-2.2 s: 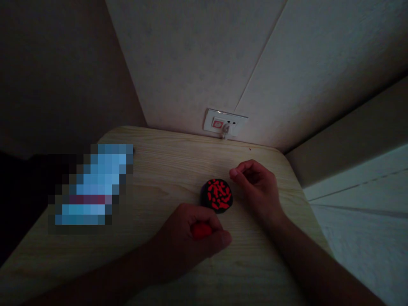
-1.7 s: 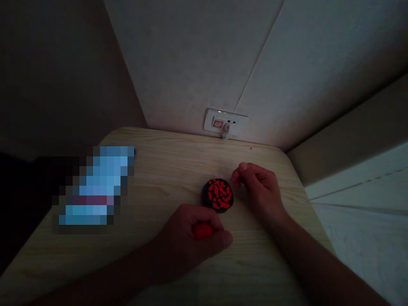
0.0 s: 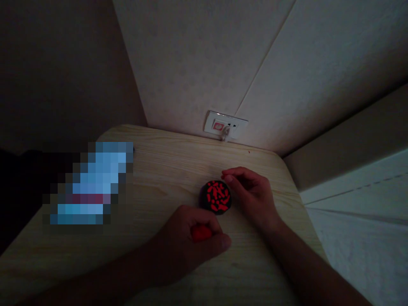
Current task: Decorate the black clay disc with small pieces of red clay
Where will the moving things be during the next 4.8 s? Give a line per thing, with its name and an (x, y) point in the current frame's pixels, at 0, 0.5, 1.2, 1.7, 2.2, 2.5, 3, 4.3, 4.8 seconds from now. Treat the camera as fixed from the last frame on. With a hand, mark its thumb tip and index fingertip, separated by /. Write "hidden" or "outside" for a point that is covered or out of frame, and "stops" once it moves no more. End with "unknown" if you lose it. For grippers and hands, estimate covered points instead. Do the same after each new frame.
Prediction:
red clay lump: (201, 233) (202, 233) (202, 234) (203, 234) (202, 234) (203, 234) (203, 233) (193, 234) (192, 228)
small red clay piece: (224, 176) (220, 180) (218, 181) (217, 181) (217, 181) (217, 181) (218, 181) stops
left hand: (230, 241)/(213, 252) (231, 242)/(215, 251) (230, 242)/(216, 253) (230, 241)/(217, 252) (230, 242)/(216, 253) (230, 242)/(216, 253) (231, 242)/(216, 253) (196, 215)/(209, 199) (211, 247)/(213, 204)
right hand: (225, 177)/(223, 175) (220, 180)/(219, 179) (218, 181)/(218, 181) (218, 181)/(218, 182) (217, 181)/(218, 182) (217, 181)/(218, 182) (219, 179)/(219, 181) (216, 235)/(213, 217) (215, 240)/(203, 232)

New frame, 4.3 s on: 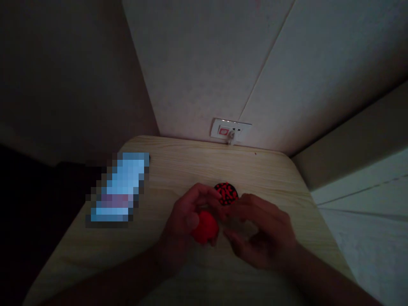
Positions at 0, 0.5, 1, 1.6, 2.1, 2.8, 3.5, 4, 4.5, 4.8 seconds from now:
red clay lump: (205, 227) (205, 223) (211, 213) (209, 212) (208, 211) (207, 219) (216, 255) (202, 219) (198, 220) (199, 221)
small red clay piece: hidden hidden hidden hidden hidden hidden (261, 209) (229, 217) (223, 215) (225, 216)
left hand: (207, 210)/(218, 198) (222, 239)/(222, 202) (219, 222)/(219, 206) (220, 220)/(218, 206) (216, 220)/(220, 200) (216, 220)/(223, 213) (225, 258)/(235, 264) (223, 221)/(227, 221) (222, 217)/(224, 224) (220, 217)/(222, 225)
right hand: (226, 230)/(223, 214) (225, 234)/(215, 227) (223, 220)/(225, 208) (225, 220)/(223, 216) (227, 221)/(222, 213) (232, 222)/(221, 216) (256, 209)/(254, 216) (235, 222)/(231, 216) (232, 225)/(226, 219) (232, 225)/(226, 221)

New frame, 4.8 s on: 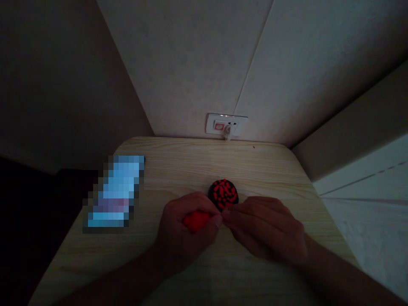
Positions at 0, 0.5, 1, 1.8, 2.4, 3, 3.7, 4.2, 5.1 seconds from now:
red clay lump: (196, 221) (207, 236) (210, 236) (210, 238) stops
small red clay piece: (222, 215) (264, 178) (246, 169) (239, 174) (255, 168) (255, 165) (249, 163) (242, 171) (244, 169)
left hand: (218, 216)/(221, 224) (227, 239)/(230, 244) (228, 239)/(232, 245) (230, 241)/(235, 247) stops
right hand: (231, 223)/(224, 220) (264, 176)/(254, 185) (247, 170)/(243, 162) (236, 178)/(240, 174) (251, 164)/(247, 182) (253, 163)/(245, 173) (250, 165)/(243, 157) (239, 172)/(246, 172) (244, 172)/(243, 160)

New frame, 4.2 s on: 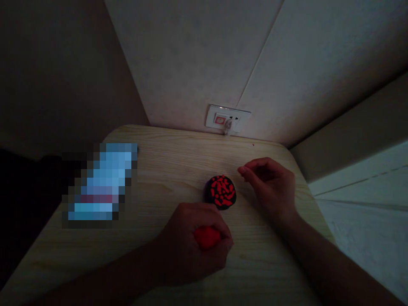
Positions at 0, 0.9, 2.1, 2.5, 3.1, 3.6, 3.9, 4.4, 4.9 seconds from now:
red clay lump: (207, 236) (208, 238) (207, 234) (203, 221) (202, 227) (202, 222) stops
left hand: (226, 240)/(231, 246) (227, 242)/(230, 248) (228, 239)/(230, 244) (226, 218)/(222, 220) (225, 226)/(217, 226) (228, 227)/(219, 220) (226, 220)/(218, 219) stops
right hand: (239, 169)/(245, 169) (244, 169)/(244, 156) (237, 174)/(247, 173) (244, 167)/(245, 174) (241, 168)/(240, 163) (260, 155)/(245, 165) (264, 153)/(251, 169) (245, 166)/(247, 168) (242, 168)/(245, 170)

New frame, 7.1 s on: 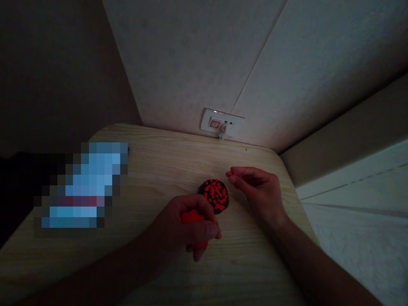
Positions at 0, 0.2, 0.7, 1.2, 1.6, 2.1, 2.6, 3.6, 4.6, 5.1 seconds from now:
red clay lump: (194, 228) (194, 228) (194, 224) (191, 221) (191, 226) (193, 227) (195, 229) (193, 227) (190, 220) (185, 226)
small red clay piece: (230, 175) (229, 176) (237, 182) (212, 216) (241, 198) (248, 184) (240, 183) (225, 224) (217, 221) (217, 214)
left hand: (220, 229)/(209, 226) (221, 228)/(212, 227) (217, 222)/(210, 218) (216, 213)/(214, 209) (217, 219)/(217, 212) (223, 232)/(218, 228) (224, 239)/(220, 234) (223, 218)/(221, 227) (222, 219)/(212, 234) (213, 219)/(224, 221)
right hand: (228, 177)/(232, 171) (228, 178)/(233, 174) (233, 182)/(234, 186) (216, 222)/(210, 211) (237, 202)/(235, 193) (245, 180)/(250, 185) (236, 180)/(241, 183) (216, 234)/(223, 225) (217, 228)/(217, 225) (221, 219)/(218, 216)

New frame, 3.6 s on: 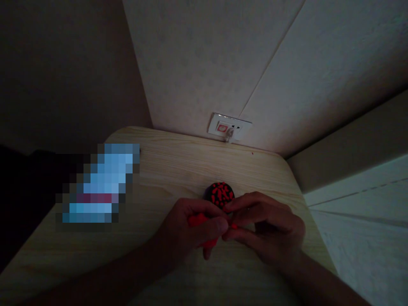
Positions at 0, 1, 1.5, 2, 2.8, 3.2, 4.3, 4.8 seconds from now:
red clay lump: (201, 228) (199, 221) (194, 227) (194, 229) (193, 226) (193, 227) (197, 231) (198, 231)
small red clay piece: (233, 226) (226, 223) (225, 216) (243, 212) (237, 196) (239, 193) (241, 185) (237, 191)
left hand: (231, 221)/(228, 229) (231, 222)/(220, 236) (221, 221)/(232, 224) (221, 223)/(224, 235) (220, 219)/(222, 233) (219, 222)/(222, 234) (224, 227)/(226, 241) (223, 229)/(225, 242)
right hand: (224, 235)/(232, 227) (225, 230)/(226, 227) (229, 221)/(226, 218) (240, 214)/(244, 218) (238, 201)/(236, 198) (239, 197)/(236, 189) (241, 190)/(239, 182) (237, 194)/(236, 191)

